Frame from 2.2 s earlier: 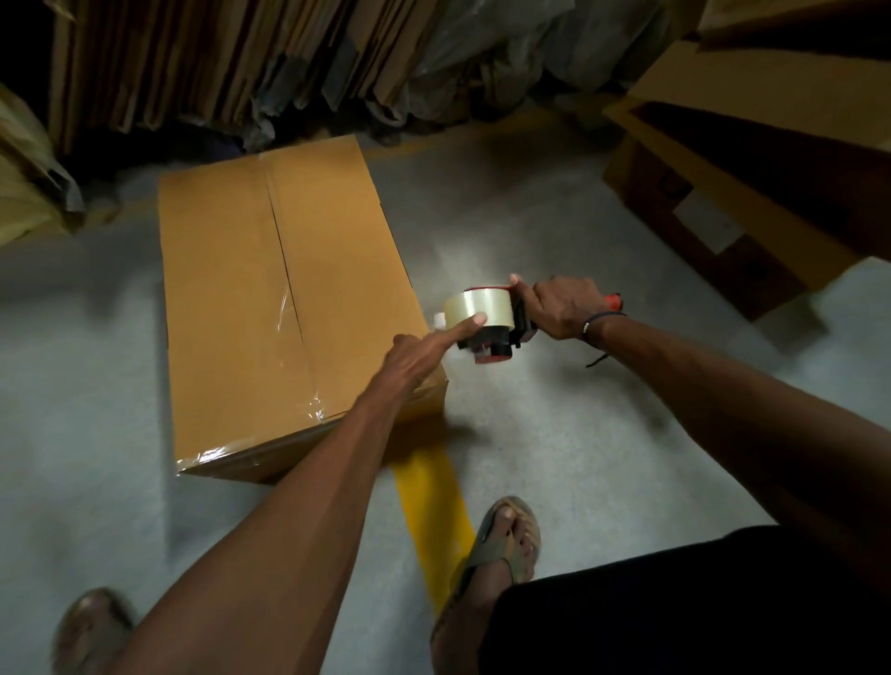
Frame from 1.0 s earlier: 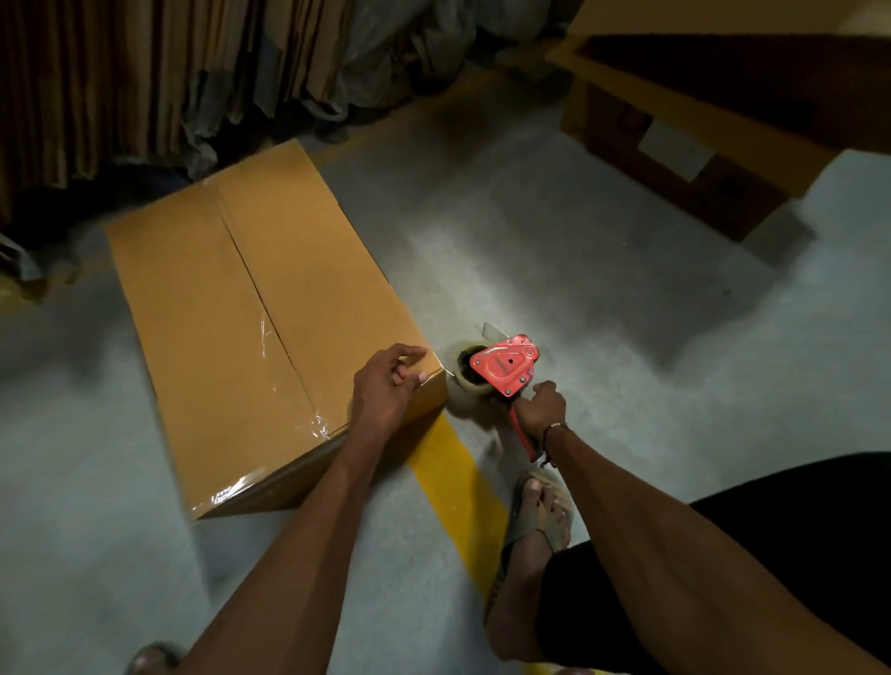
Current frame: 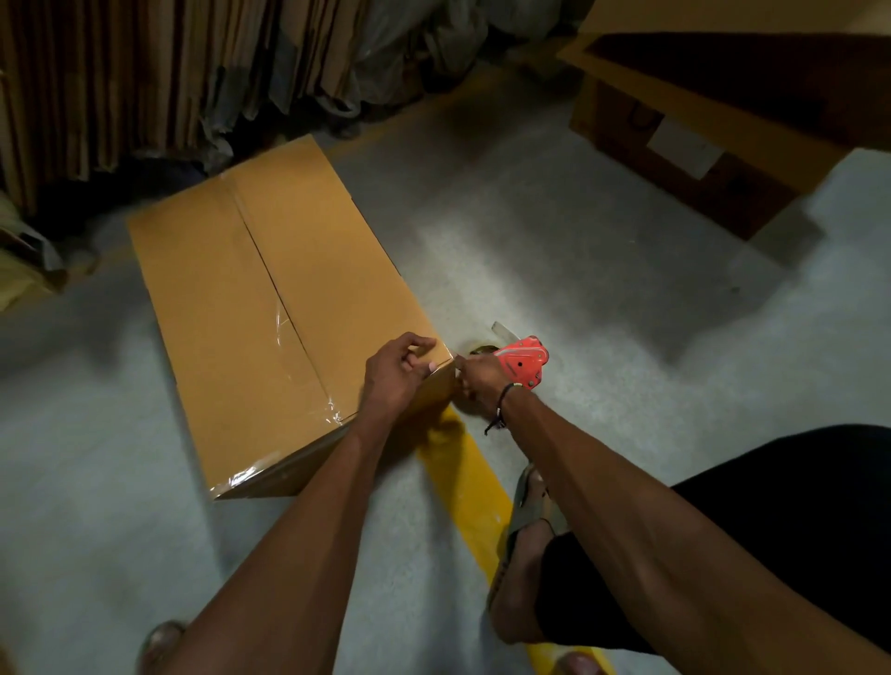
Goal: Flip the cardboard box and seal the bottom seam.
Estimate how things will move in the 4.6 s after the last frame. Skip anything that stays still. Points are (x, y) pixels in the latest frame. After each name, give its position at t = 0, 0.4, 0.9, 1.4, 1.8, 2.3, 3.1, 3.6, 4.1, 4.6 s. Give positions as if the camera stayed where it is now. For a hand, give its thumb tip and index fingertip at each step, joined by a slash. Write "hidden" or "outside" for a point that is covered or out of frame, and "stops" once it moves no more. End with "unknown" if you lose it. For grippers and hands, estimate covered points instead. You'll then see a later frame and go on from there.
wide brown cardboard box: (283, 315) (275, 316) (270, 315) (273, 313) (268, 314) stops
left hand: (432, 370)/(432, 348) (365, 404)/(370, 384) (324, 430)/(326, 409) (328, 452)/(325, 413) (308, 457)/(323, 409) (224, 489)/(252, 445) (225, 494)/(212, 463) (241, 496)/(209, 464) (234, 503)/(202, 491) (221, 504)/(196, 488)
right hand: (454, 355)/(455, 369) (380, 359)/(391, 354) (362, 414)/(357, 405) (347, 421)/(344, 396) (378, 404)/(351, 398) (395, 396)/(356, 406) (429, 364)/(415, 345) (430, 365)/(417, 351) (448, 367)/(424, 343) (441, 361)/(412, 353)

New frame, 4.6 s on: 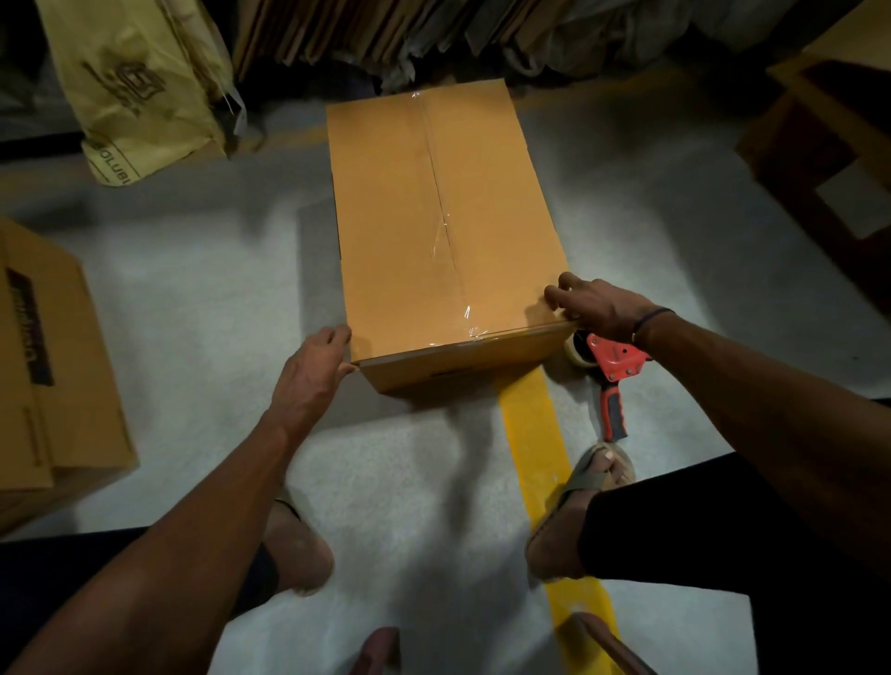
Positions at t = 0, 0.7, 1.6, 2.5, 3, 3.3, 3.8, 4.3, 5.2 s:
left hand: (357, 369)/(344, 347) (364, 345)/(353, 363) (372, 342)/(351, 355) (456, 296)/(344, 296) (423, 237)/(395, 216) (445, 252)/(434, 224) (434, 264)/(429, 250) (428, 257)/(425, 215) (387, 340)/(348, 321)
right hand: (574, 317)/(552, 301) (571, 316)/(593, 316) (549, 310)/(585, 300) (475, 292)/(562, 266) (468, 243)/(477, 209) (454, 252)/(453, 227) (441, 247)/(442, 213) (451, 293)/(435, 264) (532, 306)/(555, 276)

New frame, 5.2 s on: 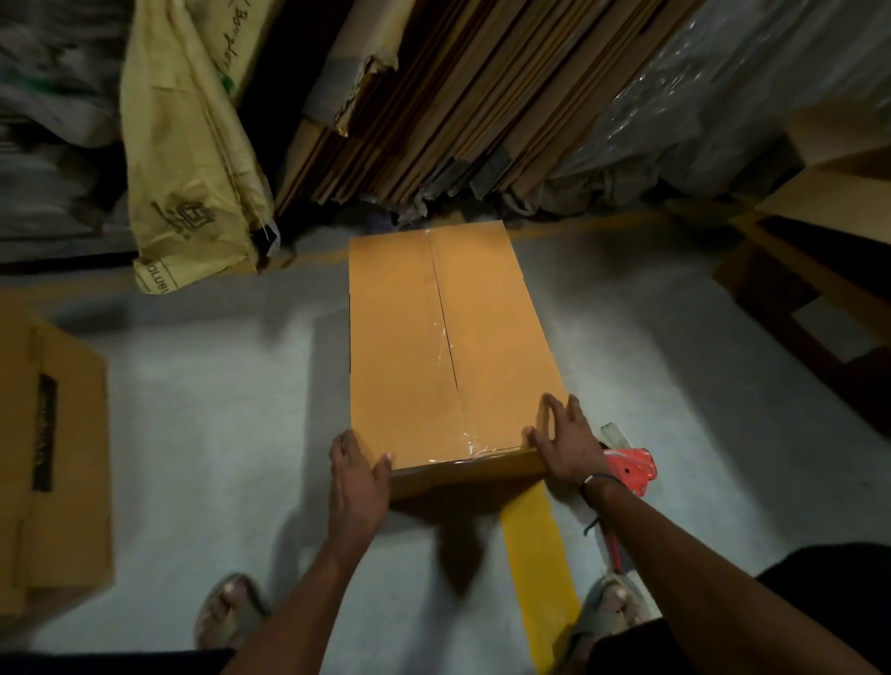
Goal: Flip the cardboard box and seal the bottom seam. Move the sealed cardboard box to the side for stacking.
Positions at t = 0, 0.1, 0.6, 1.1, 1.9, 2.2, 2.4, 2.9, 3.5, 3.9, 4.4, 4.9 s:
wide brown cardboard box: (450, 348) (448, 349) (448, 346) (455, 334) hidden hidden hidden outside outside outside outside outside
left hand: (388, 457)/(351, 436) (391, 442)/(344, 426) (386, 366)/(365, 364) (359, 364)/(338, 355) outside unknown
right hand: (530, 427)/(552, 396) (530, 416)/(564, 391) (520, 360)/(532, 360) (558, 351)/(566, 340) unknown

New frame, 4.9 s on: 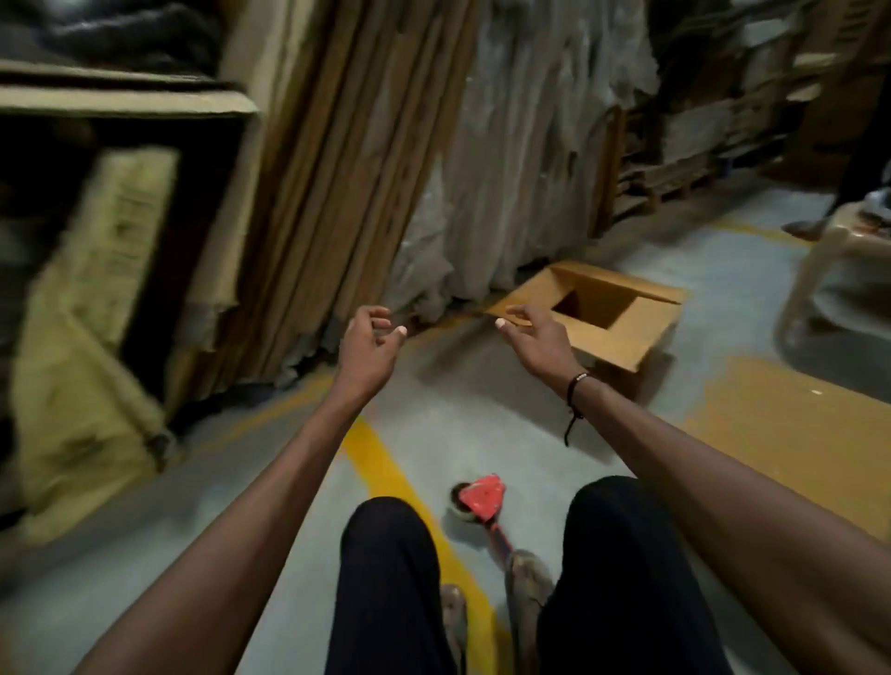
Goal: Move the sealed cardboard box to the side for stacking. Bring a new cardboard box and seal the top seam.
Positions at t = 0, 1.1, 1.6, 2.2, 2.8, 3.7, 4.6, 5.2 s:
long narrow brown cardboard box: hidden outside outside outside (52, 603) (354, 465) (353, 473) (331, 473)
left hand: (401, 329)/(387, 319) outside outside outside outside (306, 517)/(280, 512) (346, 540)/(301, 539) (303, 522)/(252, 534)
right hand: (499, 322)/(505, 314) outside outside outside (99, 627)/(157, 571) (362, 505)/(402, 502) (374, 495)/(402, 498) (354, 464)/(399, 438)

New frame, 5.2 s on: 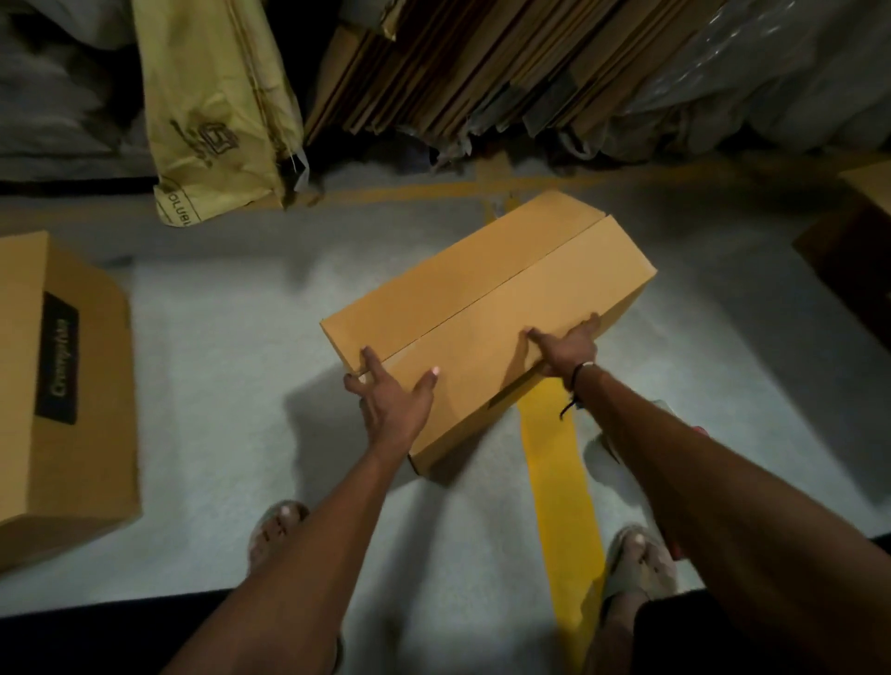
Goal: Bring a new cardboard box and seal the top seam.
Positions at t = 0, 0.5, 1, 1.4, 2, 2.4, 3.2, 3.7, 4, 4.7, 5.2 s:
red tape dispenser with clear tape roll: (620, 448) (620, 448) (620, 448) (684, 458) (676, 441) (776, 413) (641, 284) (413, 288) (333, 272) (387, 310) (389, 331)
long narrow brown cardboard box: (484, 317) (485, 320) (496, 345) (487, 345) (469, 349) (462, 357) (497, 377) stops
left hand: (434, 371)/(366, 348) (424, 380)/(365, 354) (387, 377)/(357, 343) (564, 369)/(543, 329) (606, 391)/(606, 338) (592, 409)/(600, 363) (448, 350)/(483, 381) (333, 370)/(345, 370) (296, 338)/(311, 338) (269, 348)/(278, 356) (285, 354)/(289, 362)
right hand: (525, 323)/(598, 316) (544, 328)/(577, 343) (543, 383)/(559, 408) (701, 423)/(702, 460) (680, 443)/(654, 487) (813, 428)/(761, 458) (678, 265)/(587, 363) (521, 238)/(454, 345) (463, 212)/(411, 336) (439, 262)/(457, 335) (441, 294)/(454, 345)

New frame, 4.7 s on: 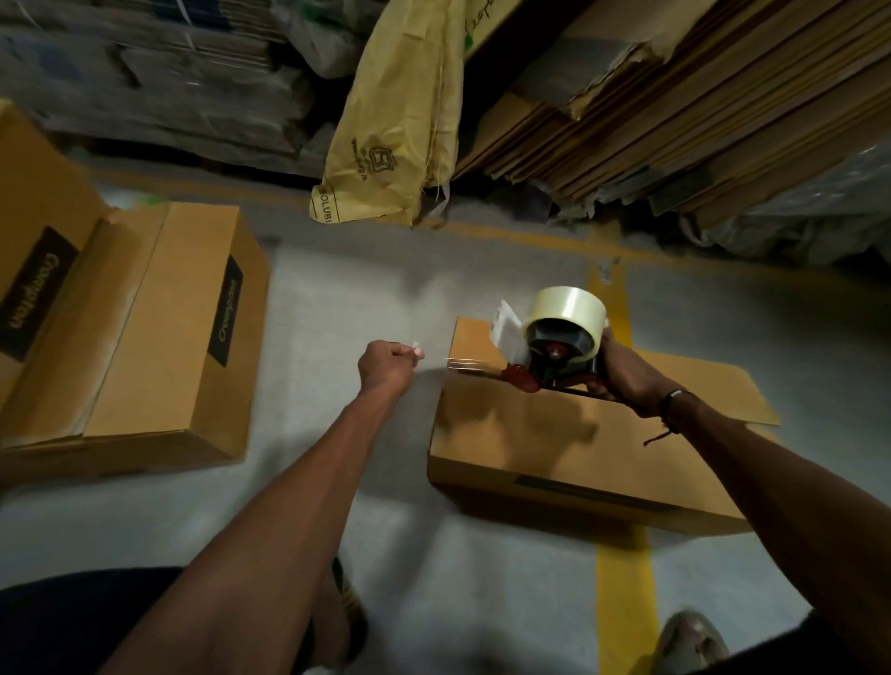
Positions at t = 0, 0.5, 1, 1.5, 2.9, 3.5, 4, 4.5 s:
red tape dispenser with clear tape roll: (557, 345) (530, 362) (526, 368) (526, 366) (659, 398) (663, 399) (779, 418) (768, 416)
long narrow brown cardboard box: (596, 420) (596, 420) (596, 420) (596, 420) (593, 419) (579, 423) (579, 421) (562, 417)
left hand: (417, 349)/(420, 357) (420, 356)/(419, 363) (422, 366)/(421, 375) (439, 394)/(424, 392) (504, 397)/(466, 367) (647, 454)/(614, 403) (680, 471)/(636, 408) (752, 524)/(702, 434)
right hand: (597, 315)/(588, 380) (572, 340)/(570, 387) (568, 345)/(569, 387) (568, 347)/(567, 380) (702, 374)/(699, 412) (698, 376)/(704, 418) (822, 396)/(809, 435) (819, 398)/(803, 446)

